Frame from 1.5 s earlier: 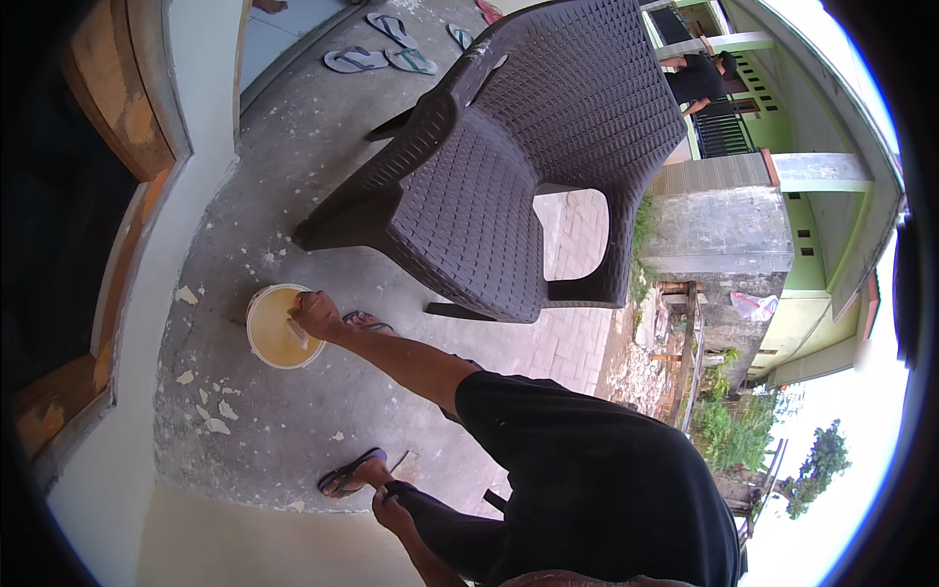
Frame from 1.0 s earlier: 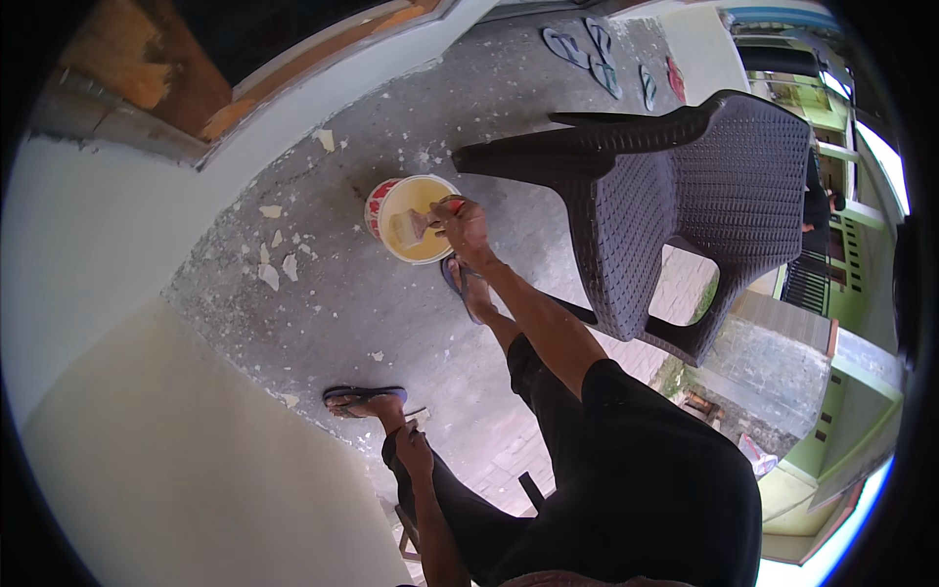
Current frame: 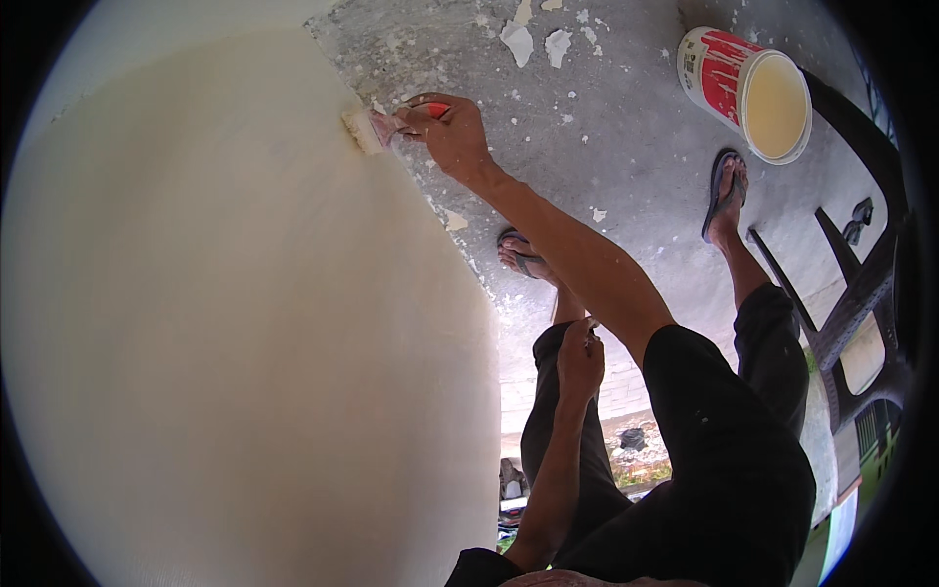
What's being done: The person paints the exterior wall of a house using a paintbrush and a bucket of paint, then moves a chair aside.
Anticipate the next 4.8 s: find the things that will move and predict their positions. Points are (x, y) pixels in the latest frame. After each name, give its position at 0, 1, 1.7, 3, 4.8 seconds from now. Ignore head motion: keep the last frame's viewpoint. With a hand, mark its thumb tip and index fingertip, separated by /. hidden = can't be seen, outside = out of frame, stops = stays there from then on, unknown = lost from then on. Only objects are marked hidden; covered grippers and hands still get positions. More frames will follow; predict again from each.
paintbrush with red handle: (390, 125) (382, 114) (364, 71) (435, 150) hidden
left hand: (595, 338)/(596, 319) (589, 331)/(589, 315) (590, 328)/(585, 302) (609, 333)/(606, 319) (641, 497)/(637, 484)
right hand: (408, 111)/(408, 118) (394, 111)/(396, 107) (369, 60)/(383, 67) (446, 138)/(441, 138) unknown

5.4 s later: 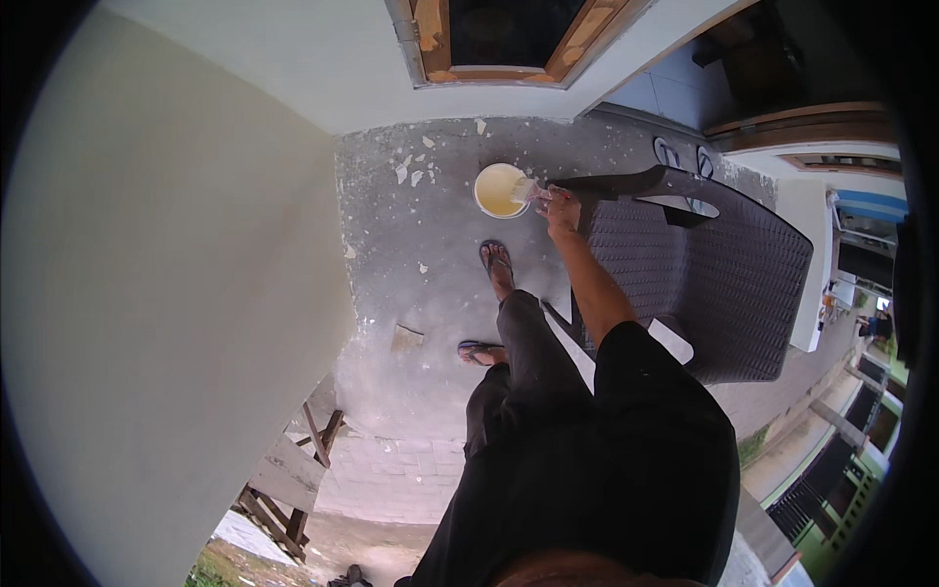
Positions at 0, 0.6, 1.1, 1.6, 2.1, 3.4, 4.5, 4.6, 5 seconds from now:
paintbrush with red handle: (533, 192) (502, 210) (512, 206) (516, 207) (481, 246) (537, 356) stops
white and red paint bucket: (502, 191) (502, 191) (490, 199) (495, 199) (457, 248) (520, 353) stops
left hand: (457, 505)/(460, 505) (441, 265)/(441, 256) (472, 223)/(466, 220) (480, 218)/(473, 219) (449, 274)/(442, 277) (508, 370)/(501, 368) (441, 486)/(430, 482) (441, 496)/(433, 493) (433, 476)/(424, 471)
right hand: (550, 189)/(551, 189) (501, 202)/(505, 206) (516, 202)/(526, 202) (520, 205)/(527, 207) (484, 244)/(492, 243) (542, 359)/(546, 358) (551, 395)/(567, 379) (556, 403)/(568, 387) (572, 345)/(575, 336)

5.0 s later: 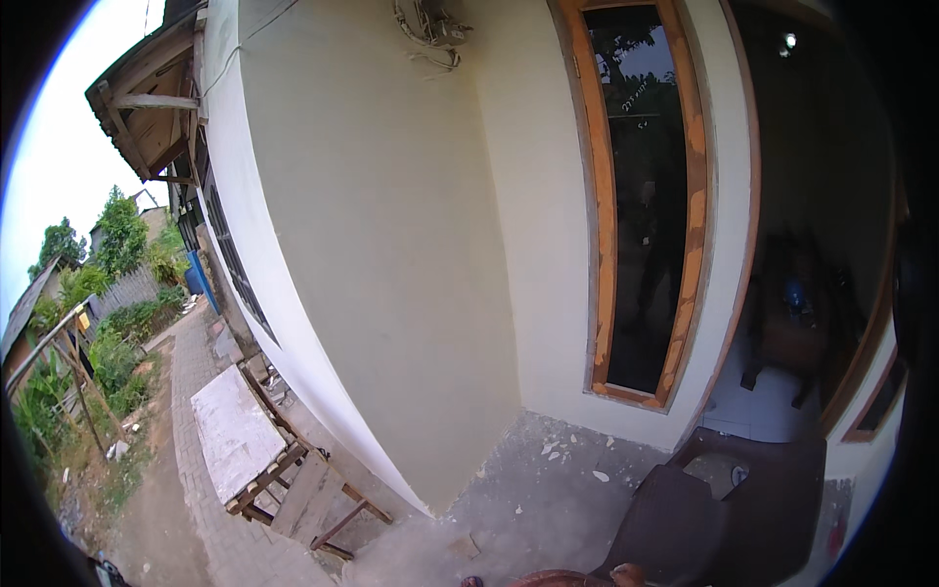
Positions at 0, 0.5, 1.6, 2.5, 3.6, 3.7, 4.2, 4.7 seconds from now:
dark brown plastic armchair: (712, 521) (712, 521) (712, 521) (741, 504) (607, 455) (603, 463) (599, 471) (596, 461)
left hand: outside outside (531, 580)/(530, 579) (655, 575)/(652, 577) (508, 501)/(508, 503) (503, 503)/(503, 503) (500, 509)/(498, 511) (457, 561)/(437, 552)
right hand: (613, 573)/(619, 573) (644, 563)/(651, 564) outside (820, 510)/(822, 507) (681, 458)/(688, 459) (675, 473)/(682, 473) (670, 477)/(679, 478) (658, 486)/(663, 477)

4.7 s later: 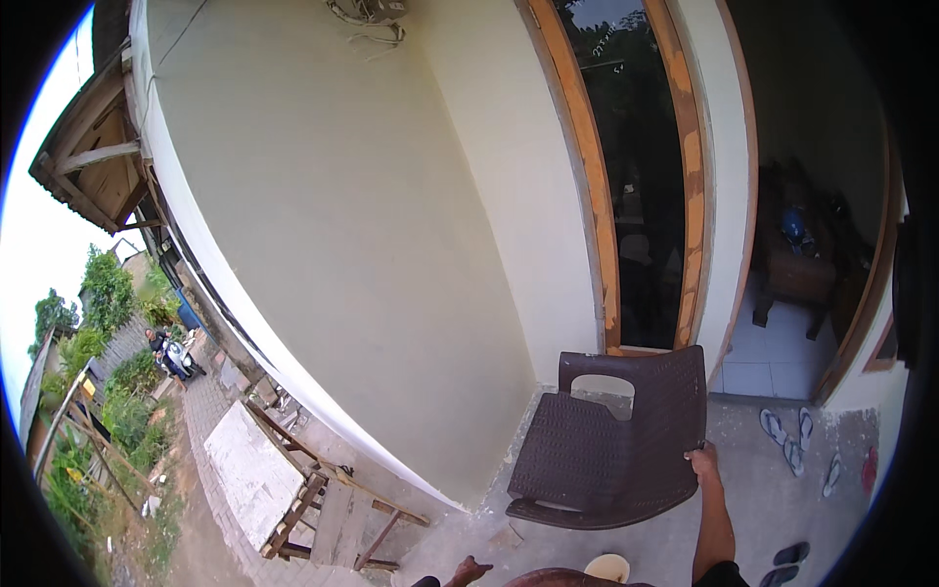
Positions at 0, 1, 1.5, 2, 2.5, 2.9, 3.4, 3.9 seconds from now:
paintbrush with red handle: (614, 578) (614, 578) (614, 578) (595, 584) outside outside outside outside
white and red paint bucket: (607, 568) (607, 568) (607, 568) (607, 568) (599, 582) (551, 576) (462, 586) (418, 578)
dark brown plastic armchair: (616, 440) (602, 454) stops
left hand: (494, 565)/(471, 558) outside outside outside outside outside/(540, 585) (450, 579)/(451, 578) (370, 545)/(388, 547)
right hand: (685, 455)/(688, 445) (667, 455)/(668, 447) (685, 459)/(698, 448) (685, 466)/(715, 438) (698, 471)/(718, 433) (676, 465)/(689, 444) (685, 478)/(700, 460) (666, 459)/(696, 429)

